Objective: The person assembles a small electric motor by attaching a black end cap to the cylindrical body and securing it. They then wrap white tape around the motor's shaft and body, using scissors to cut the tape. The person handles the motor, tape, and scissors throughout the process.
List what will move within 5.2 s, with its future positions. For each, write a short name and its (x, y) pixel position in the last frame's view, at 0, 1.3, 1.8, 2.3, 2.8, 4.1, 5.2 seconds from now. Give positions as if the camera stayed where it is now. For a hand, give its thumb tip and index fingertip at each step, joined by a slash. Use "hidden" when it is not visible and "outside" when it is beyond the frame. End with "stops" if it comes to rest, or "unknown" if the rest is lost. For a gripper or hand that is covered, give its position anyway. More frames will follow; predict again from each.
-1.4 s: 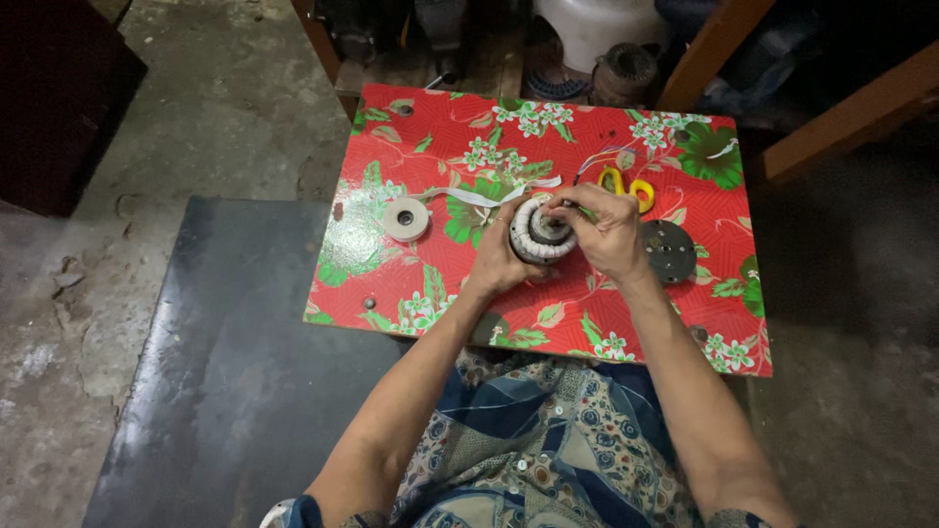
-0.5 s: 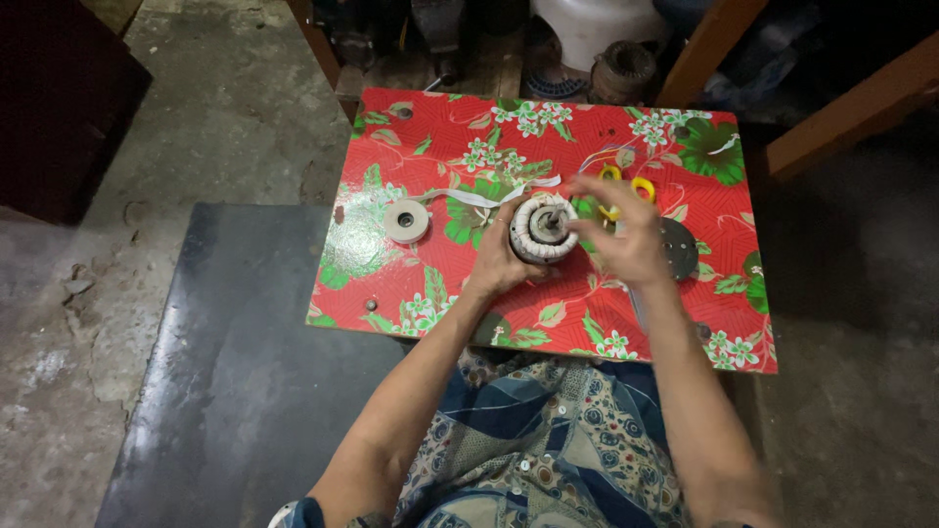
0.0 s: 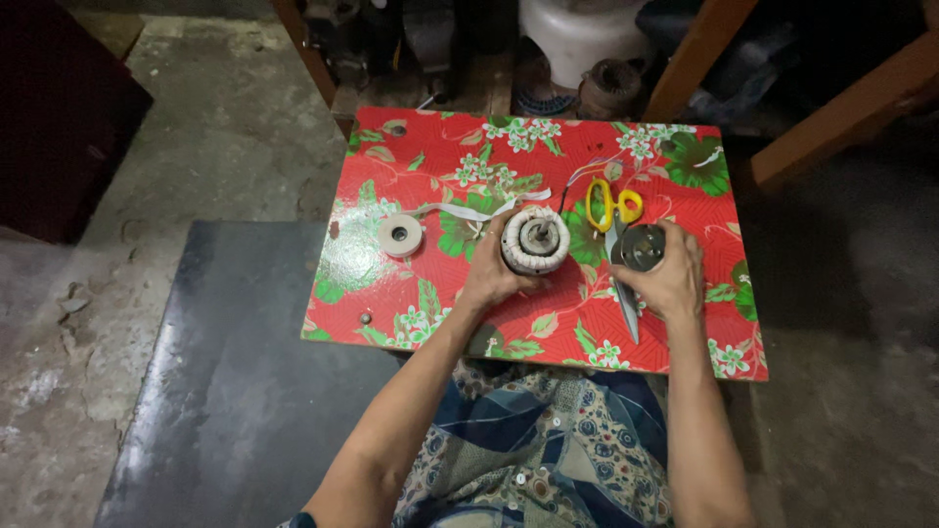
cylindrical electric motor with wires: (534, 243) (518, 255) stops
black round end cap: (643, 248) (543, 217) (542, 218) (547, 216) (547, 216) (543, 219) (538, 221)
right hand: (612, 272)/(663, 221) (518, 260)/(569, 163) (517, 262)/(565, 162) (521, 260)/(572, 157) (531, 265)/(563, 155) (529, 265)/(528, 181) (525, 266)/(523, 183)

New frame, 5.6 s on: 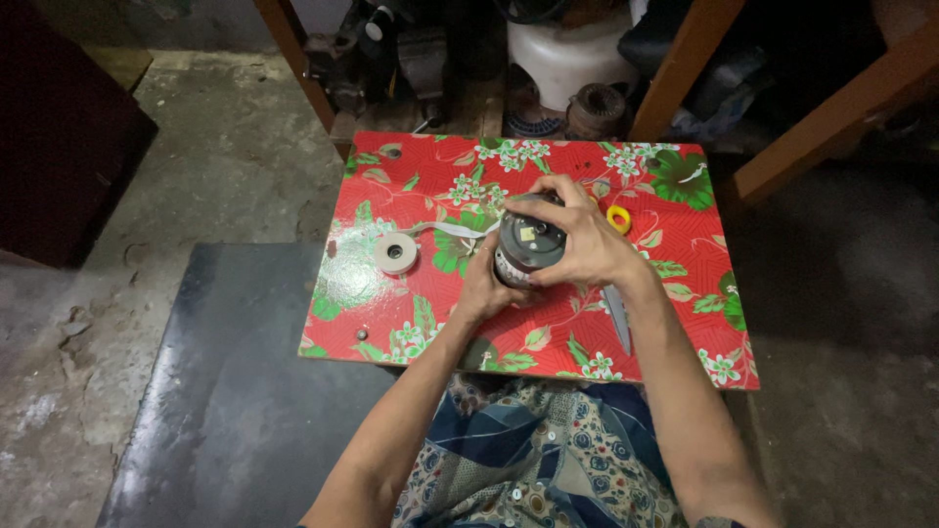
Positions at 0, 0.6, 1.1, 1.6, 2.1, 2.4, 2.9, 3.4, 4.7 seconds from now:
cylindrical electric motor with wires: (515, 270) (513, 275) (520, 267) (526, 259) (533, 257) (532, 257) (534, 252) (520, 243) (518, 253)
black round end cap: (533, 235) (528, 231) (534, 233) (538, 240) (541, 238) (540, 239) (539, 231) (523, 216) (508, 230)
left hand: (534, 298)/(513, 228) (535, 295)/(516, 225) (532, 296)/(514, 220) (535, 294)/(513, 223) (540, 294)/(515, 223) (543, 293)/(509, 220) (548, 280)/(506, 224) (523, 282)/(507, 218) (505, 221)/(487, 200)
right hand: (532, 283)/(508, 206) (508, 269)/(518, 198) (537, 280)/(507, 211) (553, 188)/(536, 145) (612, 237)/(590, 231) (589, 248)/(574, 246) (585, 248)/(573, 247) (581, 252)/(589, 244) (554, 250)/(568, 236)

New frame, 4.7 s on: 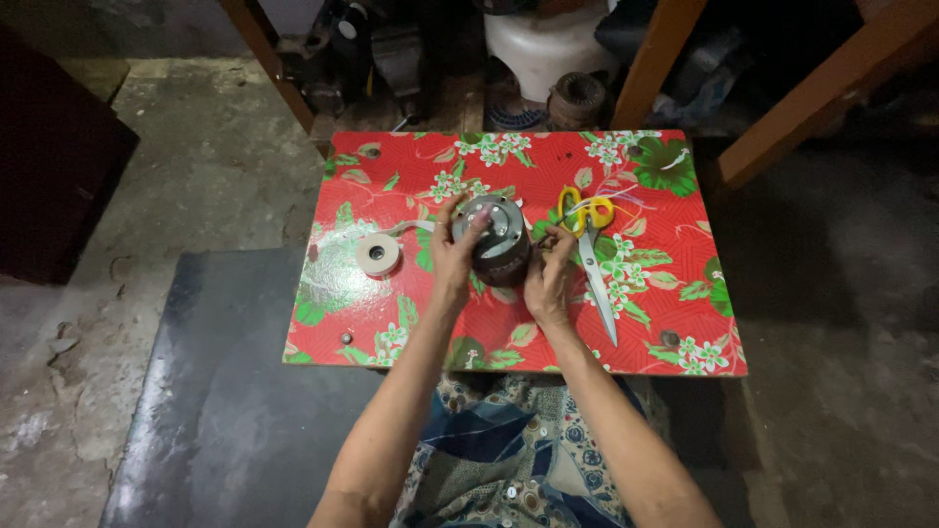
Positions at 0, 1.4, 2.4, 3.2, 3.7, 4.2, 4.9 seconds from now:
cylindrical electric motor with wires: (499, 249) (515, 239) (509, 251) (512, 251) (513, 251) (537, 253) (533, 252)
black round end cap: (487, 226) (483, 237) (475, 250) (479, 249) (479, 247) hidden hidden
left hand: (482, 218)/(464, 196) (460, 230)/(500, 276) (437, 232)/(422, 218) (464, 229)/(442, 218) (464, 233)/(432, 211) (555, 225)/(536, 188) (518, 173)/(544, 178)
right hand: (535, 244)/(549, 229) (528, 211)/(564, 188) (528, 242)/(550, 215) (526, 240)/(545, 218) (526, 244)/(549, 221) (531, 250)/(558, 220) (530, 251)/(544, 226)

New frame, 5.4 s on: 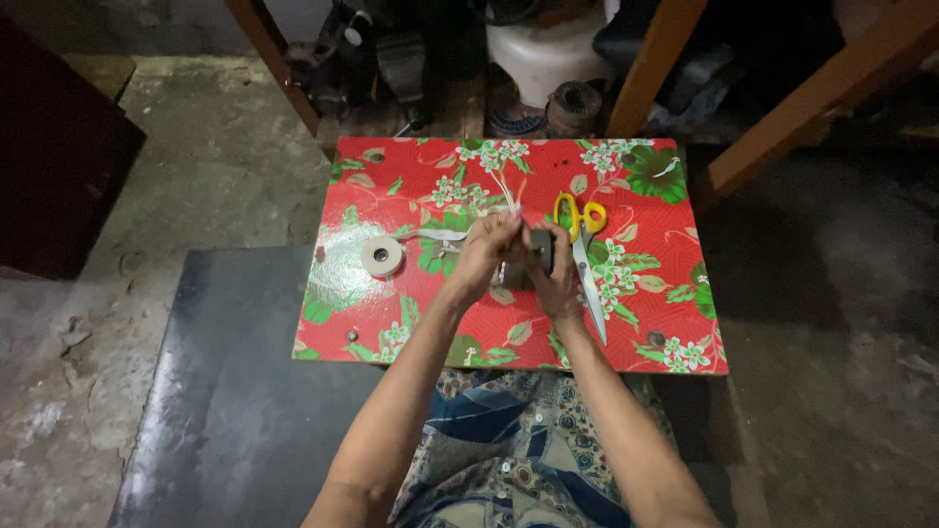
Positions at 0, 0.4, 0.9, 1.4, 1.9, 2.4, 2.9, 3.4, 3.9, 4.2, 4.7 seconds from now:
cylindrical electric motor with wires: (527, 257) (527, 263) (516, 270) stops
left hand: (515, 216)/(524, 244) (494, 209)/(511, 230) (480, 206)/(496, 216) (490, 213)/(507, 222) (475, 202)/(483, 177) (509, 224)/(512, 204) (511, 230)/(512, 225) (515, 235)/(508, 233) (515, 234)/(507, 233) (514, 232)/(502, 226) (506, 232)/(503, 223)
right hand: (523, 258)/(543, 225) (536, 275)/(532, 219) (517, 280)/(555, 222) (532, 229)/(538, 214) (525, 236)/(521, 235) (527, 249)/(519, 234) (524, 222)/(526, 211) (519, 227)/(528, 225) (517, 223)/(522, 225) (535, 215)/(523, 226) (530, 213)/(528, 217)

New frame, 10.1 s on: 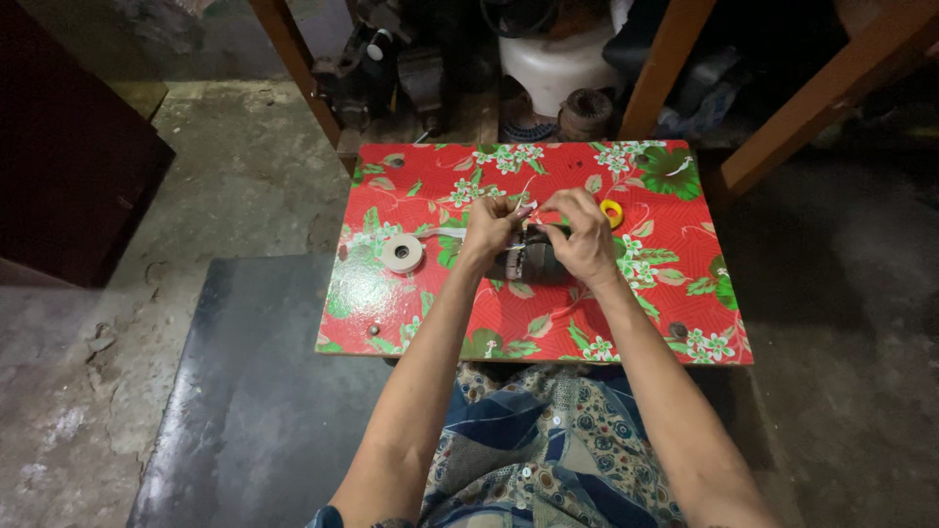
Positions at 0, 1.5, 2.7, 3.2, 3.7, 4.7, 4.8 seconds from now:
left hand: (529, 206)/(523, 220) (529, 206)/(522, 222) (527, 205)/(521, 220) (527, 205)/(521, 219) (528, 206)/(525, 217) (531, 208)/(538, 206) (529, 208)/(537, 203)
right hand: (542, 225)/(547, 209) (553, 209)/(556, 208) (542, 206)/(545, 214) (547, 216)/(539, 209) (532, 222)/(539, 215) (538, 200)/(542, 201) (540, 200)/(544, 201)

